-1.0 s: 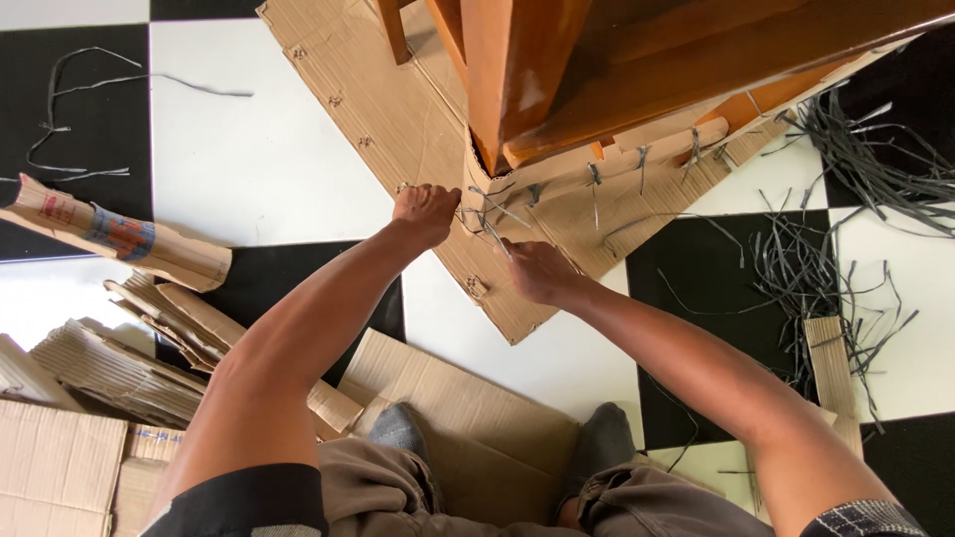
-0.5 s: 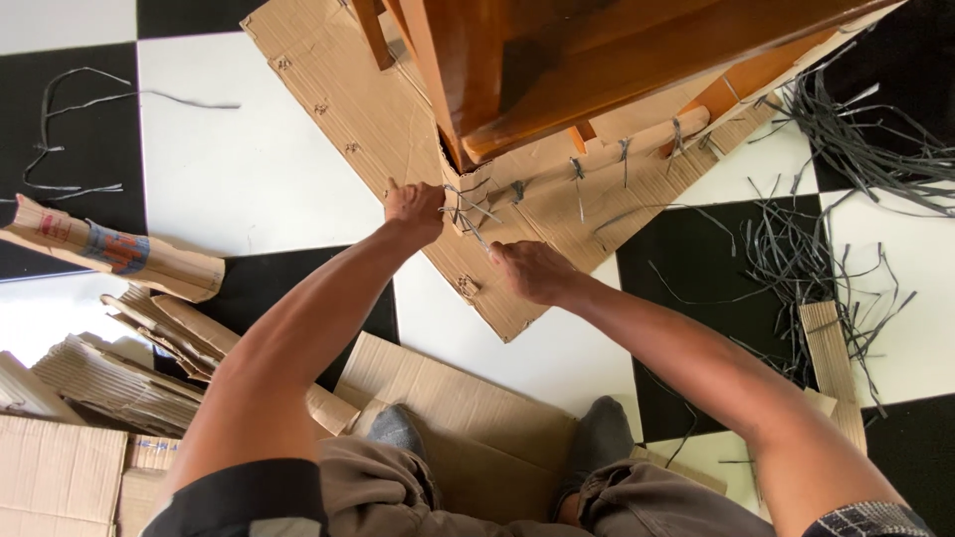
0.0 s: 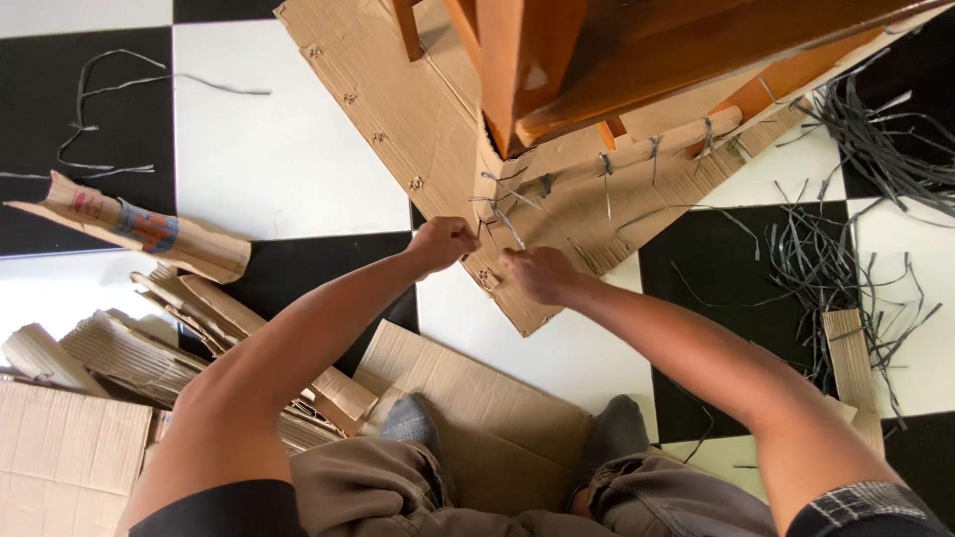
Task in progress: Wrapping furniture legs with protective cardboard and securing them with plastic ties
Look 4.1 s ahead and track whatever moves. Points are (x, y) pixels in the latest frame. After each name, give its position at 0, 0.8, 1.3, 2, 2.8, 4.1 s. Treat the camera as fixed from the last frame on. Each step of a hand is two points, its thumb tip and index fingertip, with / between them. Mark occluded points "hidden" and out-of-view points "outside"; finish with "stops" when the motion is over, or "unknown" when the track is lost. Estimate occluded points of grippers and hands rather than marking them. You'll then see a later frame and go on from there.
black plastic tie: (486, 239) (484, 237) (477, 238) (471, 222) stops
left hand: (476, 248)/(477, 245) (484, 256)/(482, 251) (473, 258)/(467, 243) (463, 229)/(475, 226) (472, 231)/(476, 237) (475, 243)/(474, 235)
right hand: (516, 266)/(511, 268) (482, 238)/(481, 237) (486, 239)/(482, 235) (484, 235)/(481, 233) (482, 237)/(487, 232) (479, 239)/(479, 235)

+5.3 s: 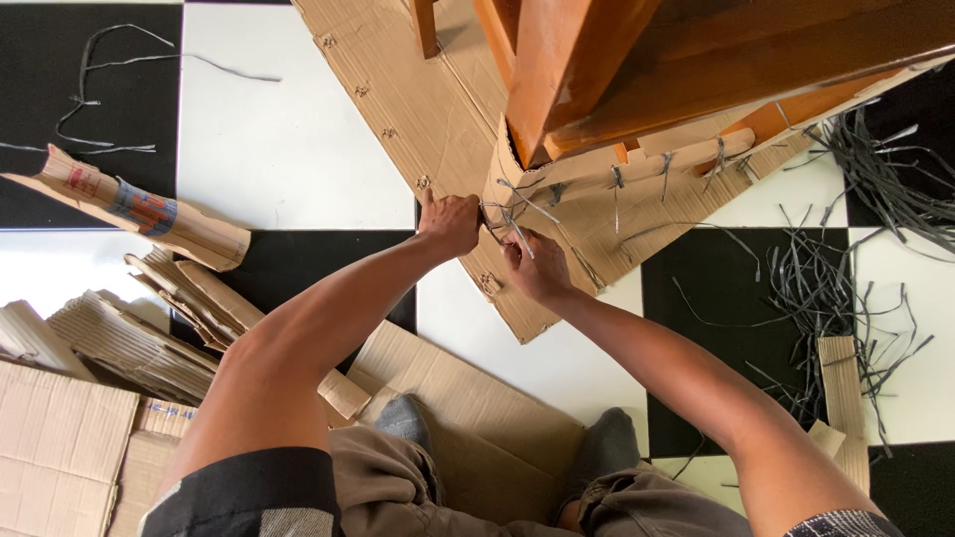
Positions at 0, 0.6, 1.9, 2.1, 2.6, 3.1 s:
black plastic tie: (489, 228) (495, 226) (504, 275) stops
wooden furniture with cardboard wrapping: (624, 84) (624, 84) (624, 84) (640, 60) (645, 57) (686, 26)
left hand: (472, 224)/(468, 222) (468, 220)/(467, 214) (478, 154)/(482, 139) (503, 172)/(489, 128) (521, 187)/(504, 148) (562, 148)/(547, 130)
right hand: (508, 247)/(506, 247) (503, 256)/(503, 256) (636, 147)/(654, 104) (643, 140)/(663, 93) (644, 139)/(647, 93) (708, 110)/(690, 61)

